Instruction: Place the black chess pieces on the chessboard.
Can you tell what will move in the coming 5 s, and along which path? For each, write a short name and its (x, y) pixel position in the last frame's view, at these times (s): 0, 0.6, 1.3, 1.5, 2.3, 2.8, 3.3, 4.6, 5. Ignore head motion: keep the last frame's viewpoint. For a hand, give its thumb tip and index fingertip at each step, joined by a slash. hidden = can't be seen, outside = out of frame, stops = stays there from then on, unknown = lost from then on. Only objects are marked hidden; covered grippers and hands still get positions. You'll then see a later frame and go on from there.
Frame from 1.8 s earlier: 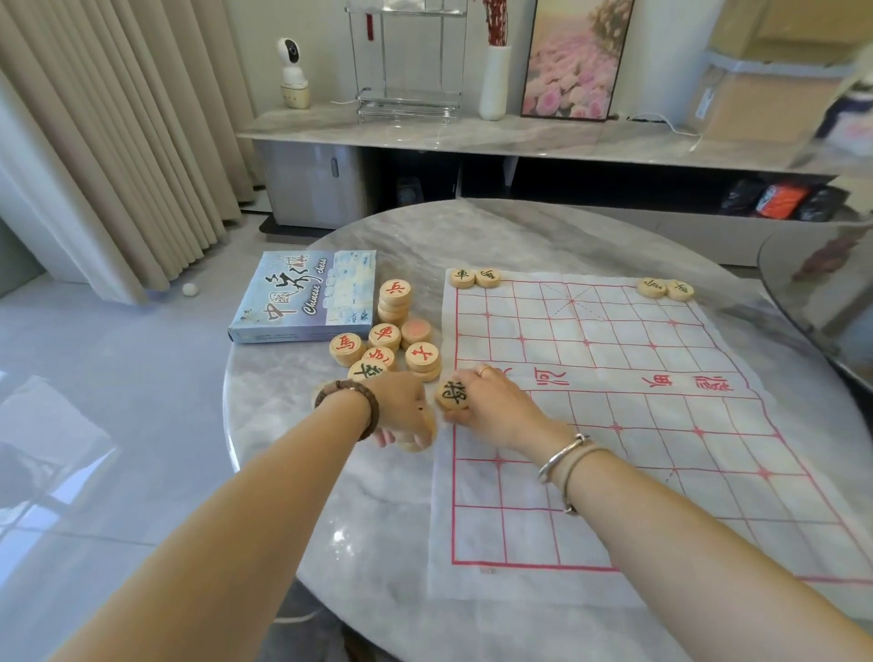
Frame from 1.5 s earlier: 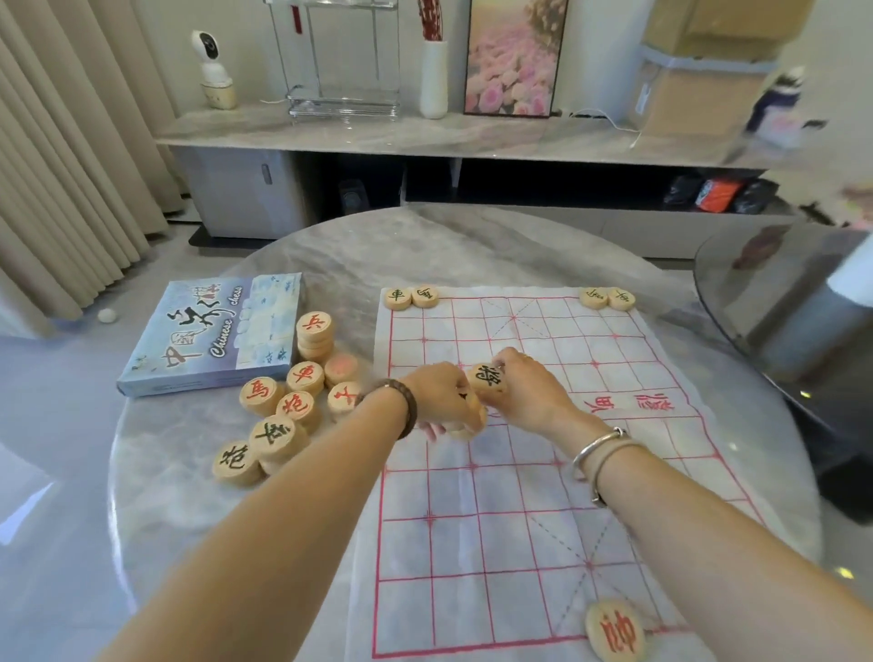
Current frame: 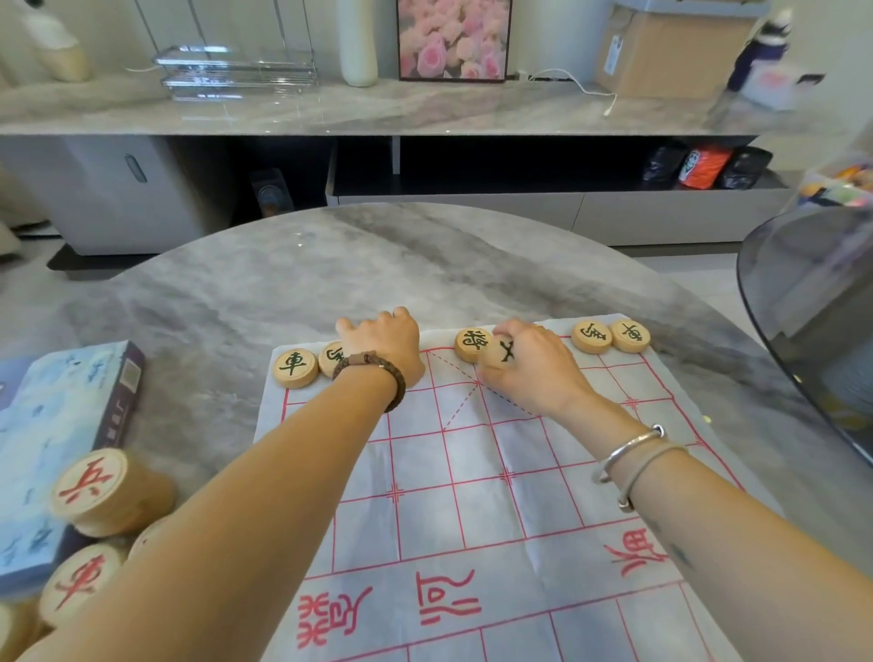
black advisor chess piece: (501, 351) (434, 359) stops
black advisor chess piece: hidden (452, 313) (520, 344) stops
black elephant chess piece: hidden (412, 323) hidden hidden (557, 337) stops
black soldier chess piece: hidden hidden hidden hidden hidden hidden hidden outside (231, 601)
left hand: (403, 343)/(393, 323) (415, 333)/(405, 300) (489, 358)/(481, 306) (493, 362)/(486, 307) (520, 366)/(520, 337) (459, 384)/(479, 358) outside/(99, 654) outside (217, 629)/(207, 623)
right hand: (483, 361)/(493, 329) (426, 331)/(446, 289) (512, 357)/(525, 316) (531, 343)/(533, 302) (570, 315)/(568, 332) (488, 410)/(485, 422) outside outside outside/(281, 581)

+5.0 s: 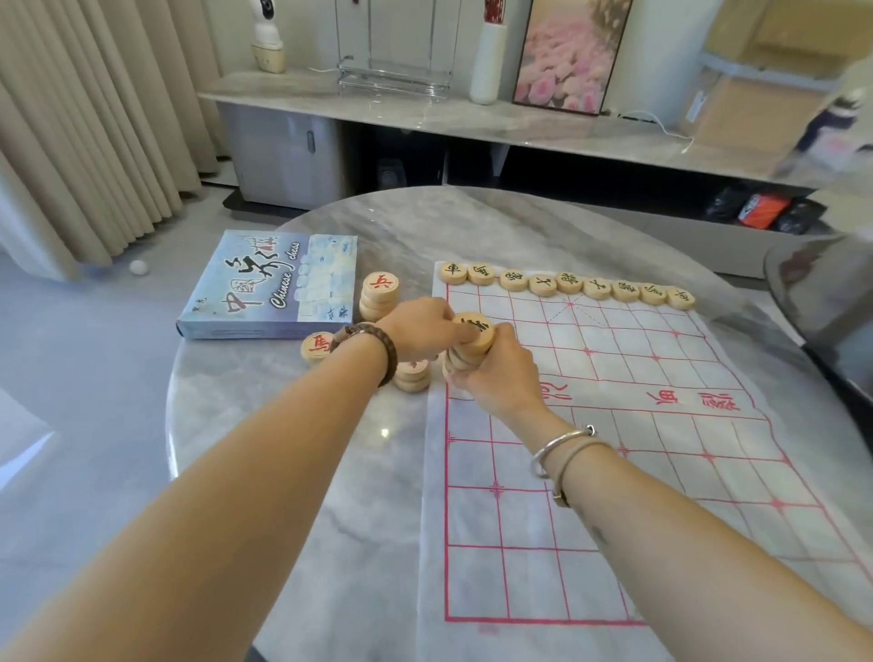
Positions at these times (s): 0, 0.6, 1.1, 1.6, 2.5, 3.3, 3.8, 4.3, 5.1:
black soldier chess piece: (472, 329) (463, 328) (455, 364) stops
black soldier chess piece: hidden hidden (540, 316) (532, 348) hidden (532, 372) stops
black soldier chess piece: hidden hidden hidden hidden (609, 356) hidden hidden hidden (604, 378)
black soldier chess piece: hidden hidden hidden hidden hidden (666, 372) (638, 366) (657, 372) (691, 384)
black soldier chess piece: hidden hidden hidden hidden hidden hidden hidden (646, 354) (740, 387)
left hand: (477, 327)/(458, 338) (470, 320)/(459, 320) (487, 310)/(486, 298) (483, 353)/(483, 333) (559, 365)/(558, 353) (617, 379)/(622, 360) (632, 387)/(632, 366) (632, 386)/(629, 371) (687, 415)/(693, 385)
right hand: (446, 360)/(481, 340) (441, 365)/(467, 332) (512, 331)/(541, 321) (507, 374)/(539, 332) (585, 369)/(609, 356) (652, 379)/(675, 364) (636, 370)/(656, 348) (646, 353)/(648, 343) (748, 404)/(746, 382)

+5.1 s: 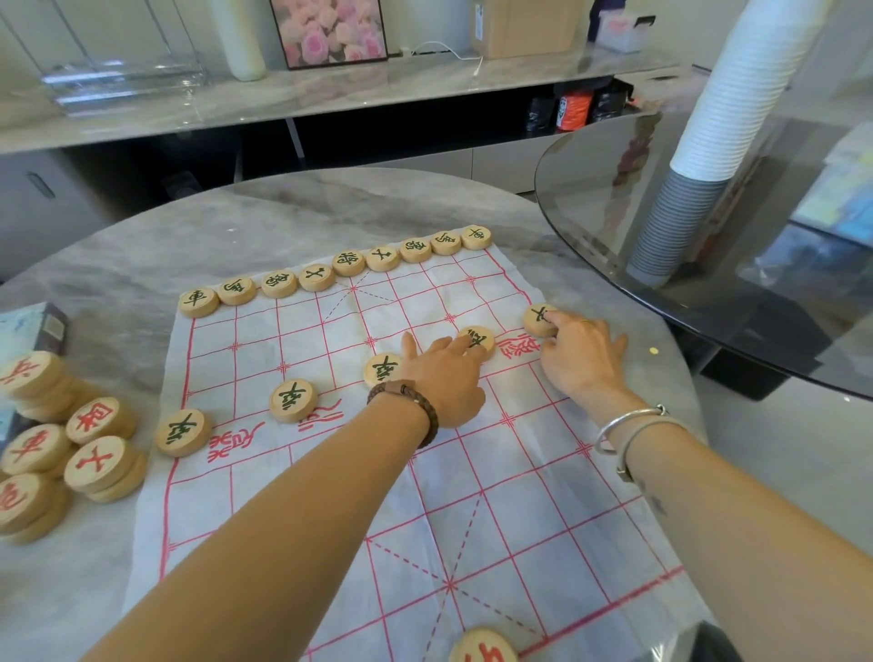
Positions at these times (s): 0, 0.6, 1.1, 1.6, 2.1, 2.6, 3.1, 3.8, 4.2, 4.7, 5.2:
black cannon chess piece: outside outside outside outside (113, 421) (217, 346) (224, 376) (223, 344) (217, 338) (228, 344) (228, 344)
black cannon chess piece: hidden hidden hidden hidden hidden hidden (303, 310) (417, 301) (437, 298) (460, 291) (459, 280)
left hand: (481, 380)/(488, 338) (338, 378)/(352, 329) outside outside (88, 419)/(91, 389) (170, 389)/(184, 347) (181, 389)/(204, 359) (235, 366)/(252, 347) (248, 364)/(266, 332) (320, 353)/(348, 329) (312, 352)/(339, 304)
right hand: (549, 336)/(547, 310) (399, 341)/(399, 311) (20, 541)/(32, 493) outside (81, 446)/(128, 388) (205, 361)/(237, 321) (278, 329)/(303, 286) (410, 296)/(417, 281) (432, 293)/(439, 293) (469, 299)/(468, 297) (470, 298)/(466, 262)

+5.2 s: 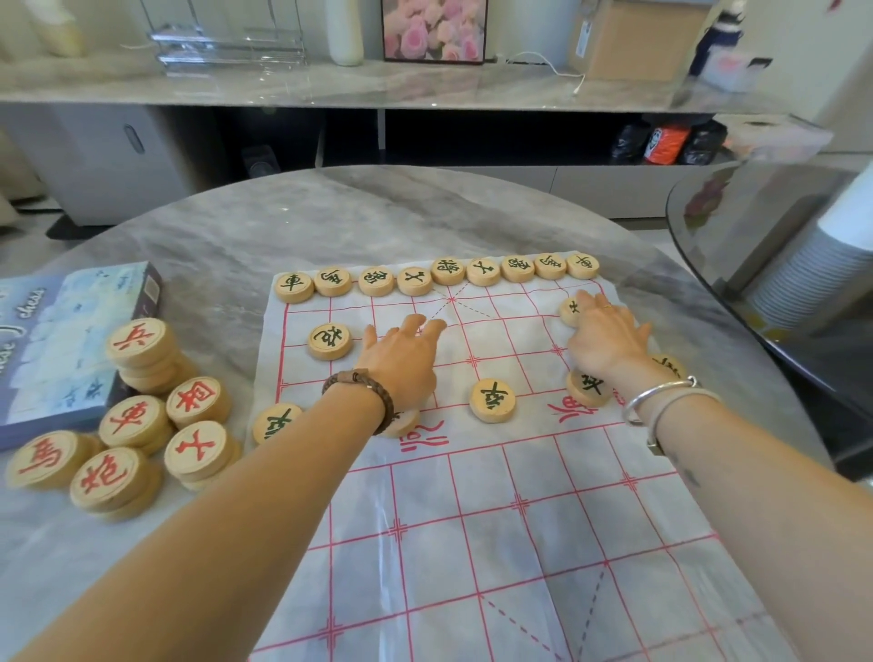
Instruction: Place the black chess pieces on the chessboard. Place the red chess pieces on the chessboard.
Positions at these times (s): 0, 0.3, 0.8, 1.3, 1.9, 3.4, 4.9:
left hand: (414, 363)/(443, 315) (363, 357)/(388, 317) (275, 368)/(313, 327) (455, 279)/(462, 253) (497, 244)/(471, 245) outside/(318, 499) (220, 458)/(214, 402)
right hand: (585, 334)/(580, 293) (535, 338)/(521, 299) (466, 352)/(442, 313) (526, 261)/(546, 250) (516, 235)/(545, 267) (303, 619)/(326, 509) (227, 480)/(243, 434)

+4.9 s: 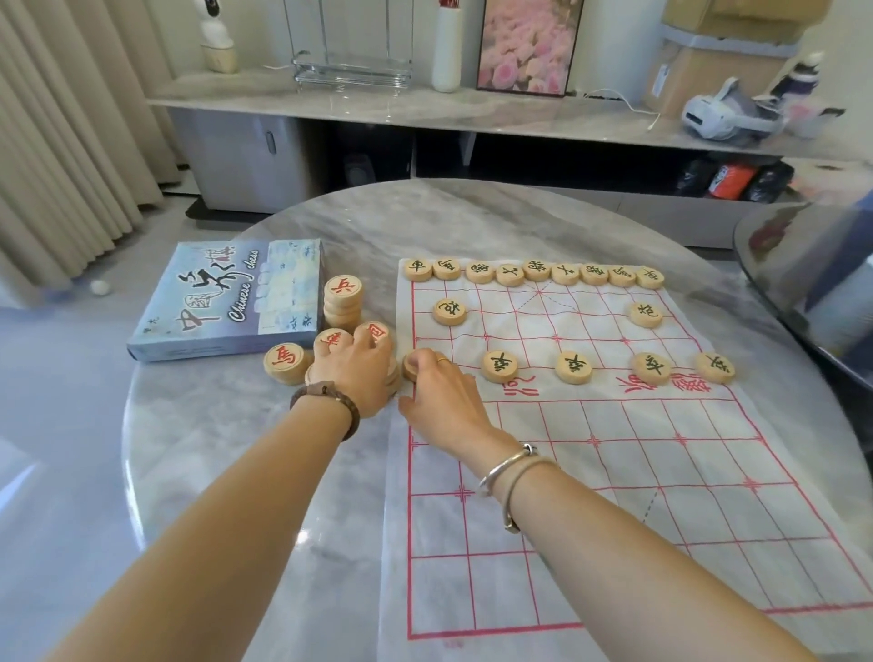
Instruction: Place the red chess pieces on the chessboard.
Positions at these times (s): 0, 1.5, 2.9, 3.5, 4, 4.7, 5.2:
red advisor chess piece: hidden (527, 516) (604, 614) stops
red advisor chess piece: hidden (532, 532) (715, 599) stops
left hand: (390, 377)/(383, 340) (535, 546)/(521, 489) (570, 491)/(563, 450) (400, 343)/(410, 299) (406, 322)/(409, 303) (409, 316)/(412, 307) (407, 298)/(409, 291)
right hand: (404, 387)/(409, 361) (515, 512)/(515, 509) (711, 520)/(679, 510) (474, 376)/(459, 349) (450, 350)/(438, 342) (451, 338)/(447, 316) (486, 312)/(480, 289)

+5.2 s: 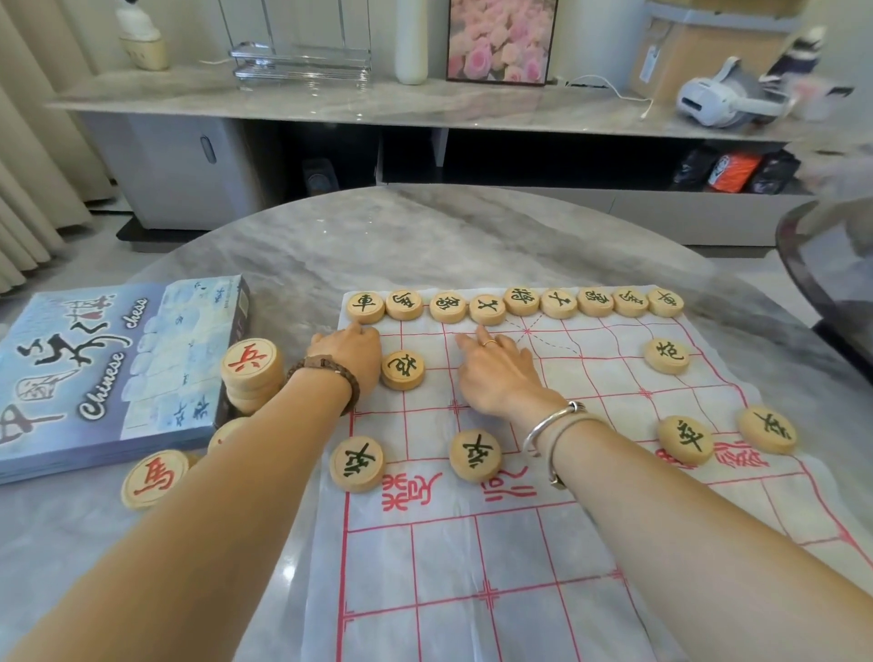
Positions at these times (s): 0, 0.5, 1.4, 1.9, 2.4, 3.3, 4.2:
red elephant chess piece: hidden hidden (292, 418) (343, 416) (469, 551) outside outside
red elephant chess piece: hidden hidden hidden (340, 444) (456, 574) outside outside
red chariot chess piece: hidden hidden (249, 442) (265, 438) (387, 555) outside outside
left hand: (360, 351)/(364, 337) (369, 338)/(373, 326) (235, 426)/(215, 402) (263, 440)/(241, 419) (411, 611)/(371, 524) outside outside
right hand: (467, 364)/(458, 331) (476, 357)/(461, 327) (288, 446)/(317, 383) (320, 436)/(347, 385) (444, 590)/(449, 510) outside outside

